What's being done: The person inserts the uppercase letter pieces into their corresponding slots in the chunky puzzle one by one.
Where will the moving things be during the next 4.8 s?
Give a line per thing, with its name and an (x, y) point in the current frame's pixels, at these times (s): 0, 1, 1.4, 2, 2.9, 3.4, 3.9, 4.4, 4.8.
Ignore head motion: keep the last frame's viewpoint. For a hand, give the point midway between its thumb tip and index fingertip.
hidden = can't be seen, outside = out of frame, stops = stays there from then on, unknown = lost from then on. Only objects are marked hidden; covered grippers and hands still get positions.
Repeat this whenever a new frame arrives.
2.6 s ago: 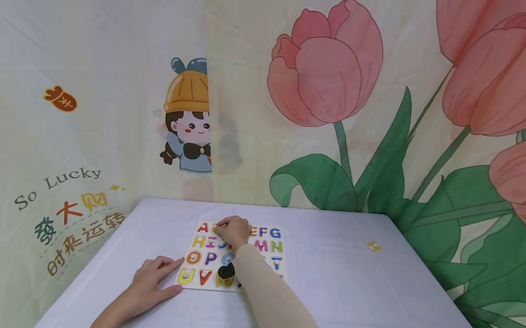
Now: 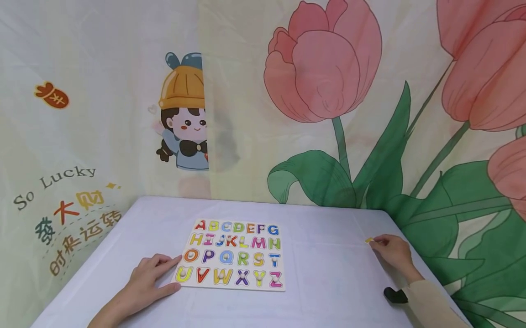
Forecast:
yellow letter H puzzle piece: (370, 241) (308, 231) (294, 242) (296, 245) (296, 246) (296, 244) (302, 246) stops
right hand: (374, 244) (310, 233) (296, 243) (297, 245) (295, 248) (298, 245) (303, 247) stops

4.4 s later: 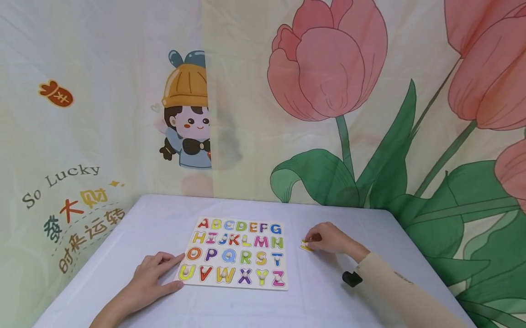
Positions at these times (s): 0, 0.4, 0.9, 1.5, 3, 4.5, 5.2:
yellow letter H puzzle piece: (306, 245) (306, 246) (305, 247) (259, 236) (196, 239) stops
right hand: (304, 246) (305, 246) (304, 246) (257, 236) (195, 238) (232, 235) (224, 239)

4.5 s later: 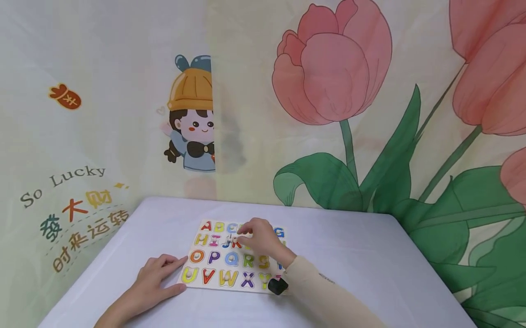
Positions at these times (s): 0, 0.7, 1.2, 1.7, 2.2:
right hand: (235, 238) (227, 242) stops

